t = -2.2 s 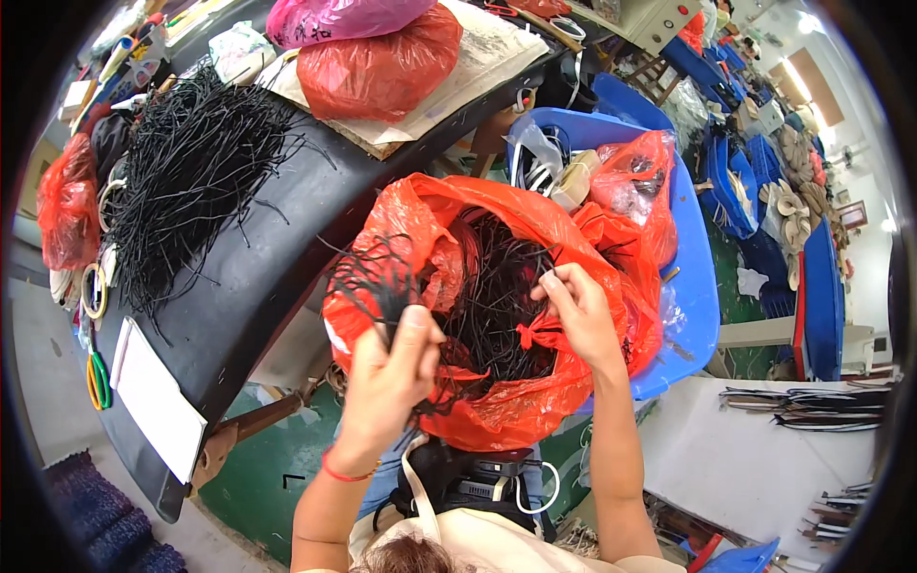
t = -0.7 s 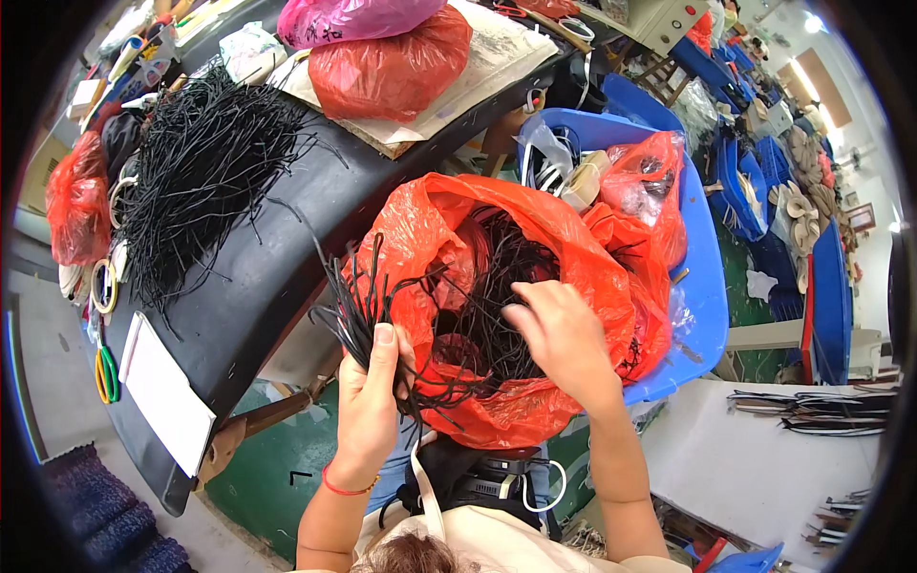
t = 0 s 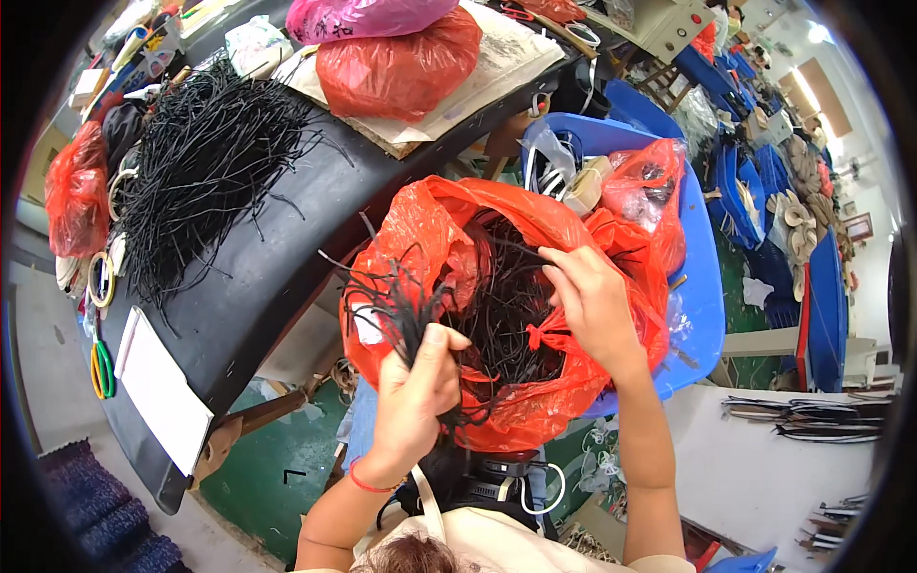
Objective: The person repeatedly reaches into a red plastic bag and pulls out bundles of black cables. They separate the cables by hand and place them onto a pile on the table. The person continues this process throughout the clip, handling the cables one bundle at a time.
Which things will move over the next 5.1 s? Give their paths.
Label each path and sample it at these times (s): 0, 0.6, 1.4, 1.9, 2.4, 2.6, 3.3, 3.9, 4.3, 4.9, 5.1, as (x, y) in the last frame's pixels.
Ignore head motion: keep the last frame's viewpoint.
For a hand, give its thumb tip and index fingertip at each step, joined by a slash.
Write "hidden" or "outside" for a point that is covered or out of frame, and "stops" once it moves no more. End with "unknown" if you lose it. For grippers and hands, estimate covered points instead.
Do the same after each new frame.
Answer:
bundle of black cables: (411, 329) (452, 323) (432, 320) (474, 330) (425, 323) (421, 324) (456, 332) (361, 310) (416, 317) (377, 313) (392, 304)
left hand: (433, 327)/(461, 345) (459, 327)/(488, 358) (449, 315)/(474, 345) (502, 334)/(509, 350) (443, 317)/(464, 335) (448, 323)/(466, 342) (476, 336)/(499, 338) (386, 300)/(411, 305) (444, 315)/(465, 334) (406, 291)/(431, 308) (412, 294)/(436, 315)
right hand: (545, 281)/(541, 265) (487, 375)/(487, 363) (556, 318)/(551, 306) (518, 363)/(522, 353) (555, 319)/(550, 304) (564, 312)/(563, 304) (494, 372)/(494, 347) (537, 326)/(542, 320) (545, 309)/(548, 312) (500, 380)/(495, 374) (546, 308)/(549, 308)

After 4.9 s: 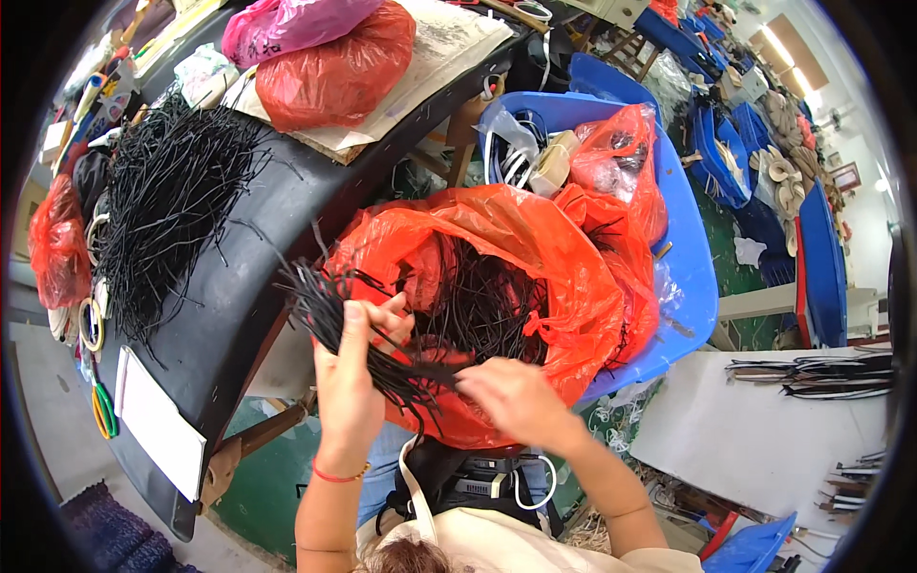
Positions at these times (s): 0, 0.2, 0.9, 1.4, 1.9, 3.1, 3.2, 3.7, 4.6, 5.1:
bundle of black cables: (332, 324) (346, 313) (414, 329) (317, 315) (384, 322) (332, 307) (343, 309) (373, 303) (329, 313) (379, 288)
left hand: (358, 298)/(387, 312) (364, 301)/(392, 319) (444, 327)/(460, 334) (325, 297)/(355, 332) (418, 319)/(442, 321) (356, 302)/(384, 317) (367, 303)/(396, 319) (407, 302)/(440, 307) (346, 315)/(379, 326) (417, 285)/(447, 290)
right hand: (476, 376)/(471, 370) (522, 294)/(526, 294) (470, 350)/(476, 341) (508, 311)/(512, 303) (528, 291)/(529, 286) (517, 290)/(522, 285) (526, 284)/(530, 279) (552, 299)/(558, 272) (500, 299)/(504, 296) (547, 309)/(550, 291)

